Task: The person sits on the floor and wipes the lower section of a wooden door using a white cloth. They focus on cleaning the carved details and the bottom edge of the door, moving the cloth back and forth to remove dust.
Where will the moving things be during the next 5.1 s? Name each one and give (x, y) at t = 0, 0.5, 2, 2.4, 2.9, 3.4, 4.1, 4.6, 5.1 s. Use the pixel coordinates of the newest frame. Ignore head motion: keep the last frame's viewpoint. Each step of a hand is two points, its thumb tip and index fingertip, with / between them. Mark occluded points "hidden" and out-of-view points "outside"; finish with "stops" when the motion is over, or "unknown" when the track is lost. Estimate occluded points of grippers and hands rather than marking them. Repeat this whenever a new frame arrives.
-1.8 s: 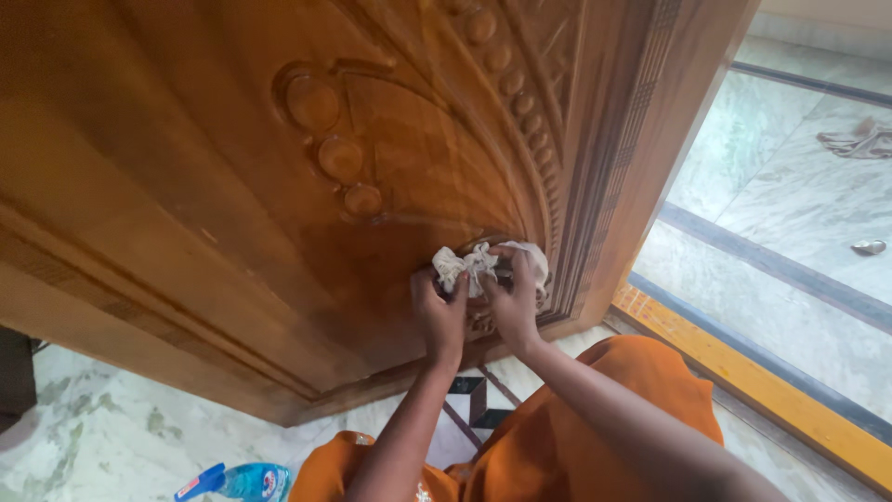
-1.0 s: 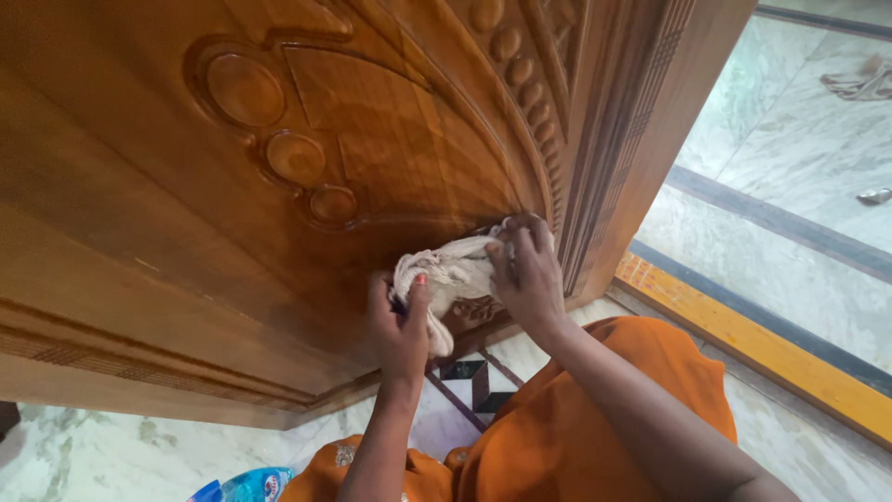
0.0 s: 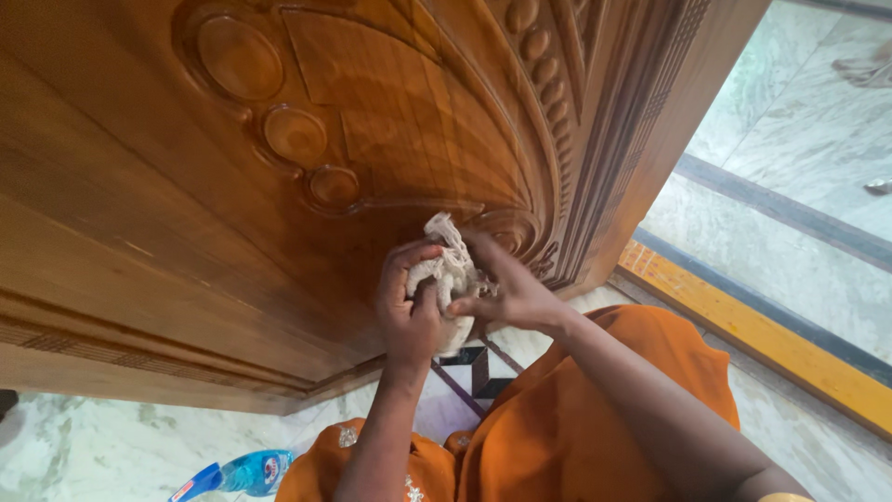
white cleaning cloth: (450, 271) (477, 259) (469, 239) (450, 251) (477, 232) (504, 231) (512, 233) (486, 213) (485, 183)
left hand: (431, 280)/(435, 255) (452, 271)/(447, 250) (452, 292)/(445, 250) (450, 295)/(433, 280) (486, 270)/(464, 243) (488, 265)/(497, 233) (478, 266)/(491, 230) (472, 261)/(463, 219) (489, 243)/(478, 199)
right hand: (456, 303)/(458, 243) (509, 248)/(515, 219) (490, 240)/(482, 216) (450, 294)/(436, 263) (485, 260)/(485, 221) (540, 242)/(537, 211) (539, 239)/(544, 213) (514, 197)/(508, 181) (492, 178)/(502, 155)

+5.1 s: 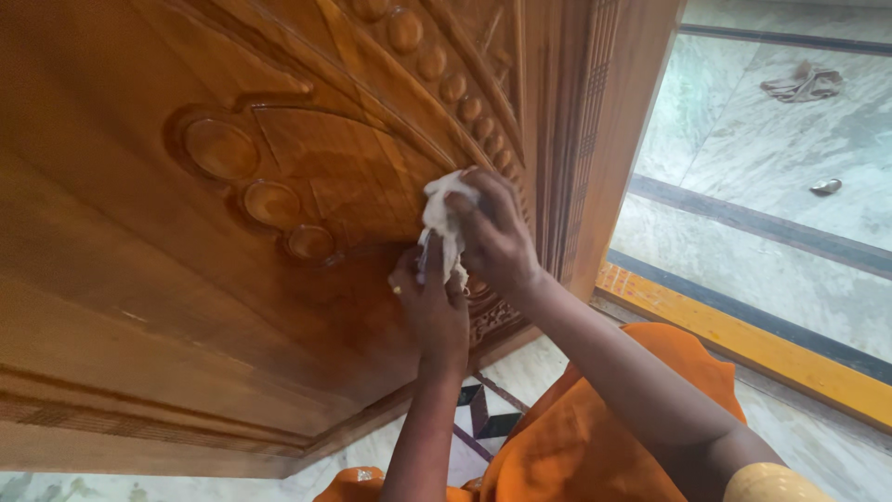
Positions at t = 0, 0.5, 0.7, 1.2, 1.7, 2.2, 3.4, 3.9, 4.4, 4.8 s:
white cleaning cloth: (442, 223) (499, 230) (504, 249) (513, 259) (523, 199) (538, 239) (468, 258) (421, 280) (410, 316) (432, 285)
left hand: (454, 277)/(439, 237) (476, 266)/(490, 233) (478, 283)/(496, 249) (488, 291)/(498, 260) (504, 246)/(516, 208) (517, 272)/(525, 252) (438, 304)/(447, 267) (431, 337)/(416, 302) (421, 331)/(433, 320) (447, 319)/(424, 294)
right hand: (447, 218)/(451, 198) (525, 239)/(518, 213) (530, 255)/(525, 228) (531, 262)/(532, 242) (535, 201)/(550, 179) (544, 253)/(557, 242) (474, 271)/(489, 252) (430, 304)/(428, 283) (431, 343)/(414, 326) (449, 298)/(445, 285)

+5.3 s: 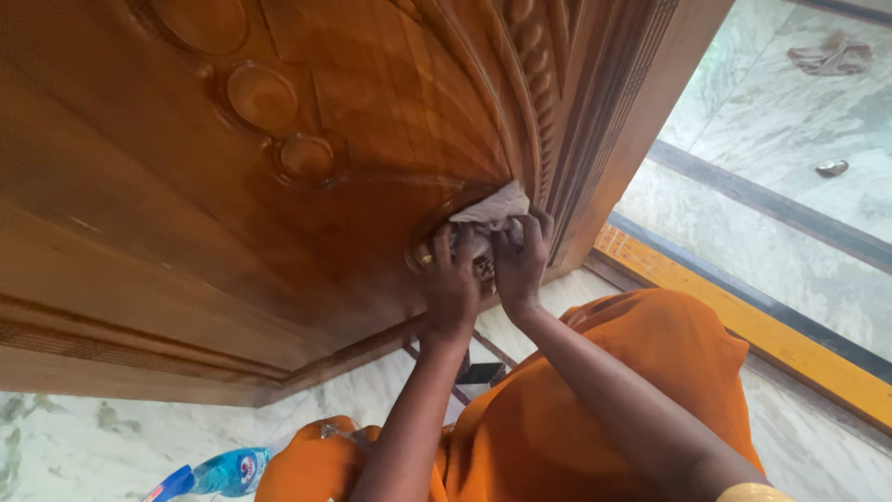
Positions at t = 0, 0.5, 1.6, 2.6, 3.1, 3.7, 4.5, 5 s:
white cleaning cloth: (489, 215) (486, 233) (416, 257) (476, 216) (492, 224) (493, 237) (521, 215) (478, 250)
left hand: (463, 259)/(466, 223) (477, 259)/(482, 234) (444, 275)/(428, 257) (481, 250)/(456, 226) (474, 256)/(482, 218) (473, 271)/(480, 236) (505, 250)/(510, 224) (466, 285)/(471, 254)
right hand: (499, 231)/(513, 217) (503, 237)/(510, 236) (432, 286)/(416, 266) (500, 223)/(496, 211) (494, 244)/(500, 230) (483, 249)/(499, 240) (521, 224)/(540, 207) (480, 260)/(491, 251)

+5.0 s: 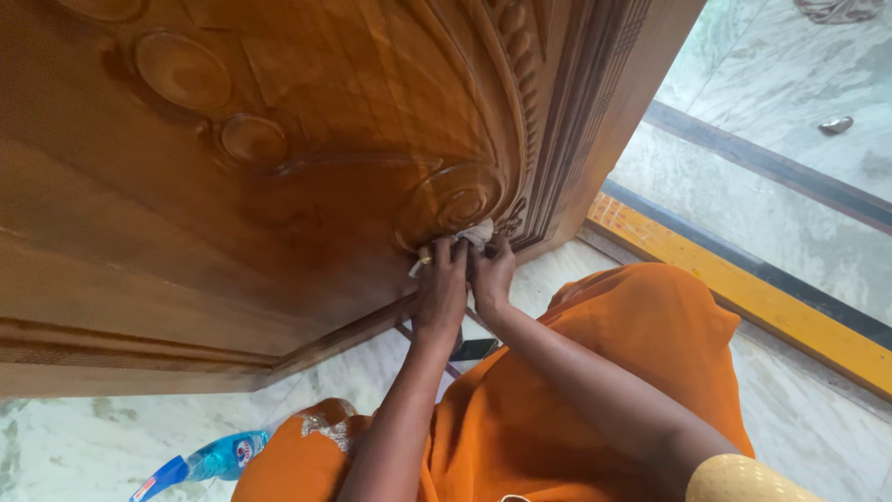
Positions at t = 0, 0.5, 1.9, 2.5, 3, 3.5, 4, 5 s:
white cleaning cloth: (470, 237) (431, 252) (391, 238) (399, 264) (428, 260) (463, 243) (504, 209) (502, 236)
left hand: (458, 275)/(462, 243) (437, 272)/(439, 248) (412, 287)/(392, 251) (436, 287)/(421, 267) (454, 274)/(458, 263) (472, 257)/(485, 246) (503, 265)/(501, 211) (502, 255)/(484, 246)
right hand: (471, 247)/(484, 237) (440, 254)/(440, 255) (402, 252)/(399, 235) (412, 288)/(399, 268) (441, 280)/(429, 267) (476, 254)/(470, 243) (513, 220)/(516, 207) (518, 232)/(534, 216)

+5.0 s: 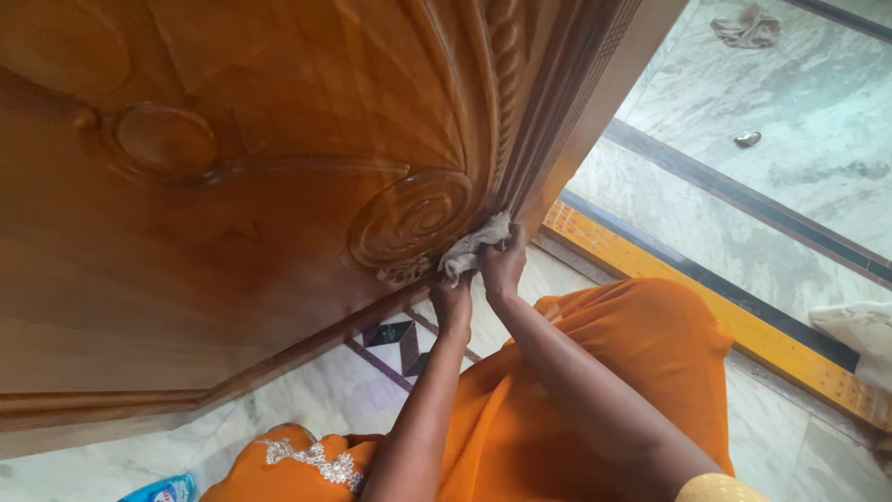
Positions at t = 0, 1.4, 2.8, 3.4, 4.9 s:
white cleaning cloth: (471, 247) (437, 260) (407, 278) (454, 263) (485, 245)
left hand: (472, 267)/(453, 258) (429, 279)/(408, 271) (408, 294)/(394, 291) (452, 279)/(441, 267) (481, 270)/(480, 257)
right hand: (487, 243)/(503, 226) (457, 262)/(470, 243) (430, 288)/(427, 260) (469, 271)/(477, 250) (506, 247)/(516, 229)

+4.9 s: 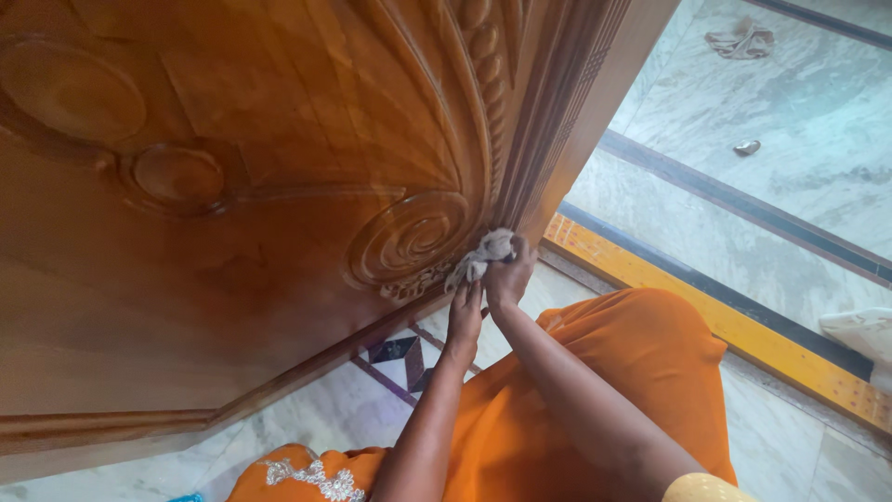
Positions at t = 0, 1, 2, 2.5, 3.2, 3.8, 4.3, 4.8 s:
white cleaning cloth: (481, 257) (491, 233) (464, 275) (445, 286) (413, 299) (379, 301) (377, 278) (384, 278)
left hand: (477, 282)/(477, 269) (477, 267)/(481, 252) (449, 298)/(443, 294) (423, 311)/(418, 299) (388, 323)/(379, 315) (361, 321)/(354, 310) (368, 323)/(358, 299) (382, 307)/(372, 291)
right hand: (501, 259)/(510, 240) (495, 235)/(510, 218) (467, 273)/(483, 255) (443, 294)/(461, 274) (403, 305)/(425, 289) (378, 305)/(397, 285) (386, 299)/(395, 266) (403, 295)/(399, 265)

